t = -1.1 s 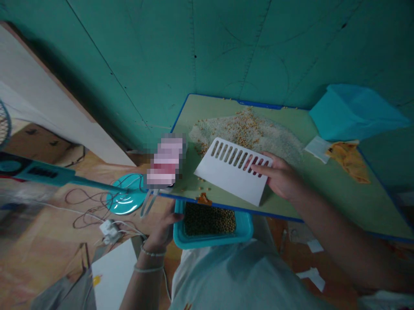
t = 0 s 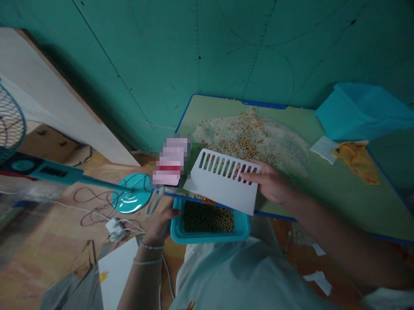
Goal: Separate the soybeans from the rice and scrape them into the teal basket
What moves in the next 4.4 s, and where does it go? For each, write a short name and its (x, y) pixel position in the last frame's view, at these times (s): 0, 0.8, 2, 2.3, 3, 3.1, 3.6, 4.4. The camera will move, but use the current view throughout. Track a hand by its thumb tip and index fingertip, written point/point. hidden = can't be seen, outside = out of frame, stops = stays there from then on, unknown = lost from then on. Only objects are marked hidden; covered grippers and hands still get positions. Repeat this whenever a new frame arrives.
white slotted scraper: (224, 180) (222, 181) (263, 161) (259, 166) (250, 182) (248, 184) (248, 190) (229, 156)
teal basket holding beans: (210, 220) (211, 221) (223, 227) (223, 227) (225, 227) (225, 227) (225, 227) (212, 223)
pile of soybeans and rice: (249, 142) (250, 142) (238, 136) (242, 133) (251, 141) (251, 141) (251, 142) (254, 130)
left hand: (181, 210)/(186, 197) (180, 210)/(184, 193) (191, 217)/(198, 199) (192, 216)/(198, 197) (194, 217)/(201, 197) (195, 217)/(201, 197) (195, 216)/(199, 201) (181, 214)/(187, 196)
right hand: (236, 176)/(237, 167) (236, 177)/(234, 168) (276, 160)/(278, 154) (272, 165)/(274, 157) (264, 179)/(264, 170) (263, 179)/(263, 171) (263, 186)/(262, 179) (237, 151)/(240, 144)

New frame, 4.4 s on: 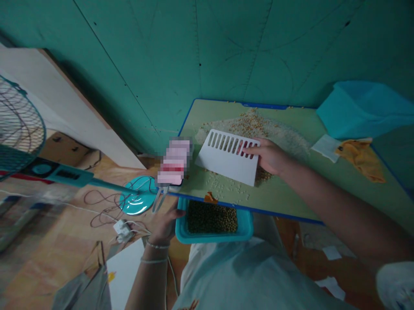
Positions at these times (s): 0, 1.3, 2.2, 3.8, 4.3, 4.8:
white slotted scraper: (230, 156) (229, 168) (256, 178) (245, 199) (239, 187) (243, 169)
teal basket holding beans: (214, 221) (214, 222) hidden (219, 229) (225, 224) (225, 223)
pile of soybeans and rice: (254, 131) (249, 134) (248, 140) (248, 144) (250, 140) (250, 138)
right hand: (237, 152)/(240, 145) (242, 164)/(242, 156) (270, 173)/(270, 166) (261, 189)/(259, 191) (254, 177)/(250, 175) (254, 159)/(253, 162)

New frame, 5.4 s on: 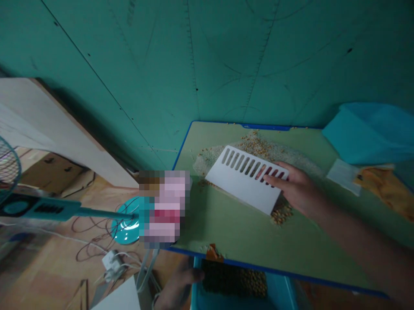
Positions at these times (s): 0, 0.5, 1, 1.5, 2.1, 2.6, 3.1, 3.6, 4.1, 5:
white slotted scraper: (247, 177) (350, 197) outside (368, 221) (344, 206) (350, 203) (334, 204) (323, 210) (316, 215) (313, 220)
teal basket holding beans: (241, 287) (262, 304) (262, 304) (262, 304) (262, 302) (266, 305) stops
pile of soybeans and rice: (260, 153) (245, 169) (245, 169) (249, 168) (252, 170) (255, 172) (254, 171) stops
left hand: (201, 277)/(209, 249) (218, 281)/(223, 262) (220, 280)/(224, 255) (220, 280)/(225, 256) (219, 278)/(223, 246) (223, 282)/(227, 254) (224, 287)/(227, 251) (222, 287)/(227, 255) stops
right hand: (259, 175)/(262, 171) (381, 194)/(375, 185) outside (378, 232)/(389, 231) (342, 221)/(361, 218) (394, 215)/(388, 208) (375, 199)/(369, 195) (361, 207)/(355, 201) (356, 211)/(347, 202) (347, 217)/(342, 208)

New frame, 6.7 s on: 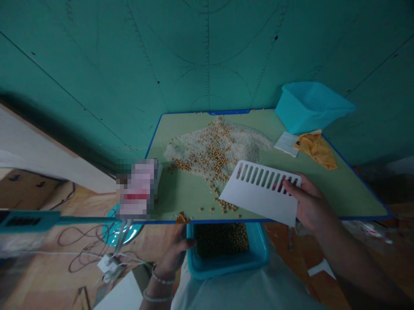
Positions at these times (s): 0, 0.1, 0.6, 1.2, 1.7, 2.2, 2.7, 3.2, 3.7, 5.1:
white slotted scraper: (263, 191) (262, 192) (250, 199) (245, 192) (223, 168) (219, 184) (219, 193) (220, 195) (221, 197) (206, 166)
teal basket holding beans: (227, 247) (225, 248) (224, 247) (222, 246) (212, 246) (212, 244) (216, 244) (216, 245) (217, 245) (222, 247)
pile of soybeans and rice: (216, 150) (217, 150) (216, 150) (217, 149) (214, 137) (216, 144) (217, 146) (217, 147) (217, 146) (219, 138)
left hand: (194, 242)/(198, 219) (192, 243)/(196, 220) (191, 242)/(195, 218) (188, 242)/(192, 218) (179, 243)/(182, 224) (180, 241)/(183, 217) (181, 241)/(184, 219) (183, 241)/(187, 216) (183, 240)/(186, 214) (188, 242)/(192, 216)
right hand: (279, 178)/(284, 176) (277, 180)/(281, 177) (267, 184)/(270, 181) (261, 178)/(265, 176) (234, 156)/(241, 157) (232, 169)/(236, 169) (231, 177)/(237, 178) (232, 178)/(237, 180) (234, 179)/(239, 179) (217, 157)/(223, 155)

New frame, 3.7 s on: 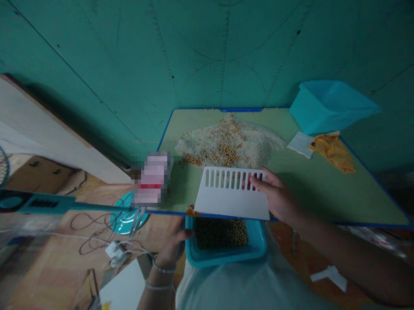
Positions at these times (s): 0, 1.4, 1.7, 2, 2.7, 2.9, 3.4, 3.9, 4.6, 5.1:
white slotted scraper: (233, 193) (219, 161) (236, 137) (243, 150) (237, 167) (250, 164) (291, 184) (282, 192) (277, 200) (283, 194)
teal basket holding beans: (225, 239) (229, 242) (229, 242) (232, 242) (232, 242) (234, 242) (237, 241) (239, 241) stops
pile of soybeans and rice: (229, 143) (231, 135) (222, 159) (211, 146) (228, 135) (220, 146) (228, 151) stops
left hand: (192, 232)/(195, 208) (196, 235)/(200, 210) (196, 236)/(200, 212) (199, 235)/(203, 214) (199, 234)/(204, 208) (200, 234)/(205, 211) (204, 232)/(207, 217) (205, 232)/(209, 213) (207, 233)/(210, 217) (207, 233)/(210, 219)
right hand: (247, 175)/(251, 177) (231, 152)/(236, 152) (250, 129)/(257, 130) (257, 138)/(265, 141) (254, 154)/(260, 155) (270, 155)/(275, 154) (309, 175)/(318, 175) (301, 181)/(306, 179) (294, 187)/(299, 183) (300, 184)/(305, 181)

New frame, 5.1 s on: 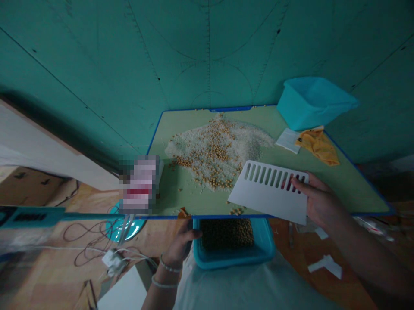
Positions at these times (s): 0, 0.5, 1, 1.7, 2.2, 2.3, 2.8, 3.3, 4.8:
white slotted scraper: (271, 190) (265, 200) (251, 196) (239, 169) (237, 171) (238, 168) (233, 182) (232, 188) (203, 173)
teal basket holding beans: (233, 239) (233, 240) (228, 240) (220, 240) (219, 240) (219, 240) (220, 240) (222, 240) (209, 238)
pile of soybeans and rice: (219, 152) (218, 152) (217, 150) (211, 141) (211, 143) (210, 144) (216, 146) (216, 147) (213, 141)
left hand: (200, 235)/(202, 220) (200, 234)/(203, 217) (195, 235)/(199, 216) (187, 238)/(190, 214) (186, 237)/(190, 212) (186, 236)/(189, 212) (187, 236)/(189, 210) (189, 236)/(192, 214) (176, 237)/(179, 216)
right hand: (286, 180)/(291, 177) (278, 185)/(281, 182) (265, 182)/(270, 180) (250, 156)/(257, 155) (250, 158)/(256, 158) (250, 156)/(257, 157) (246, 165)/(252, 167) (243, 171)/(250, 172) (209, 158)/(215, 156)

